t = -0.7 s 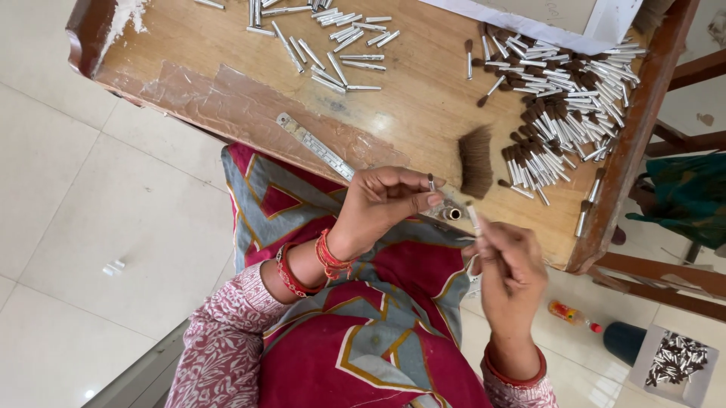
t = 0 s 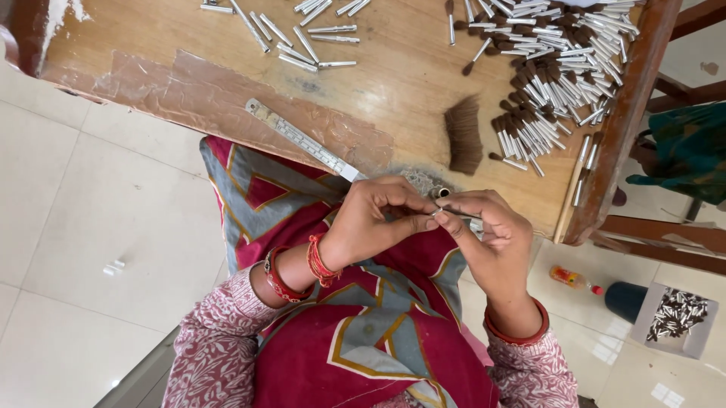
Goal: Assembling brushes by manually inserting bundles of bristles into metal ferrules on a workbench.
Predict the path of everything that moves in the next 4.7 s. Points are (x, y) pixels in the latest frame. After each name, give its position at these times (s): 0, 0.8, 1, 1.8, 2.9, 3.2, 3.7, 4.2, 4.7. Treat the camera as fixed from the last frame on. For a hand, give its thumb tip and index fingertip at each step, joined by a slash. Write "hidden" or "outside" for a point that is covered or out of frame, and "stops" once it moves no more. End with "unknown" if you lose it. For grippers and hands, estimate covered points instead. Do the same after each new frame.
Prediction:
metal ferrule with brown bristles: (439, 212) (436, 210) (428, 212) (377, 189) (400, 206) (417, 207) (427, 224) hidden hidden
left hand: (431, 223)/(434, 207) (428, 226)/(428, 206) (415, 230)/(412, 210) (331, 192)/(342, 164) (392, 217)/(391, 203) (404, 224)/(410, 210) (425, 236)/(424, 228) (476, 139)/(473, 106) (473, 159)/(490, 123)
right hand: (444, 219)/(447, 203) (440, 218)/(442, 206) (429, 226)/(431, 217) (389, 204)/(388, 189) (400, 228)/(410, 220) (432, 214)/(430, 201) (437, 220)/(436, 219) (536, 168)/(530, 152) (501, 200)/(482, 181)

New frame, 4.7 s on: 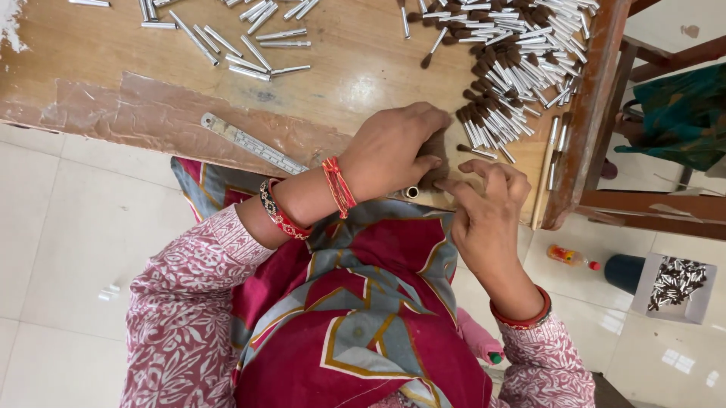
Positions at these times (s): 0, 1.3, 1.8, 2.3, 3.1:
small tuft of brown bristles: hidden (432, 196) (413, 212) (420, 237) (422, 203)
left hand: (431, 162)/(443, 124) (417, 166)/(423, 109) (394, 227)/(393, 207) (401, 233)/(401, 227) (397, 210)/(394, 181)
right hand: (465, 201)/(443, 184) (440, 206)/(436, 191) (428, 221)/(427, 217) (415, 246)/(421, 223) (443, 207)/(443, 202)

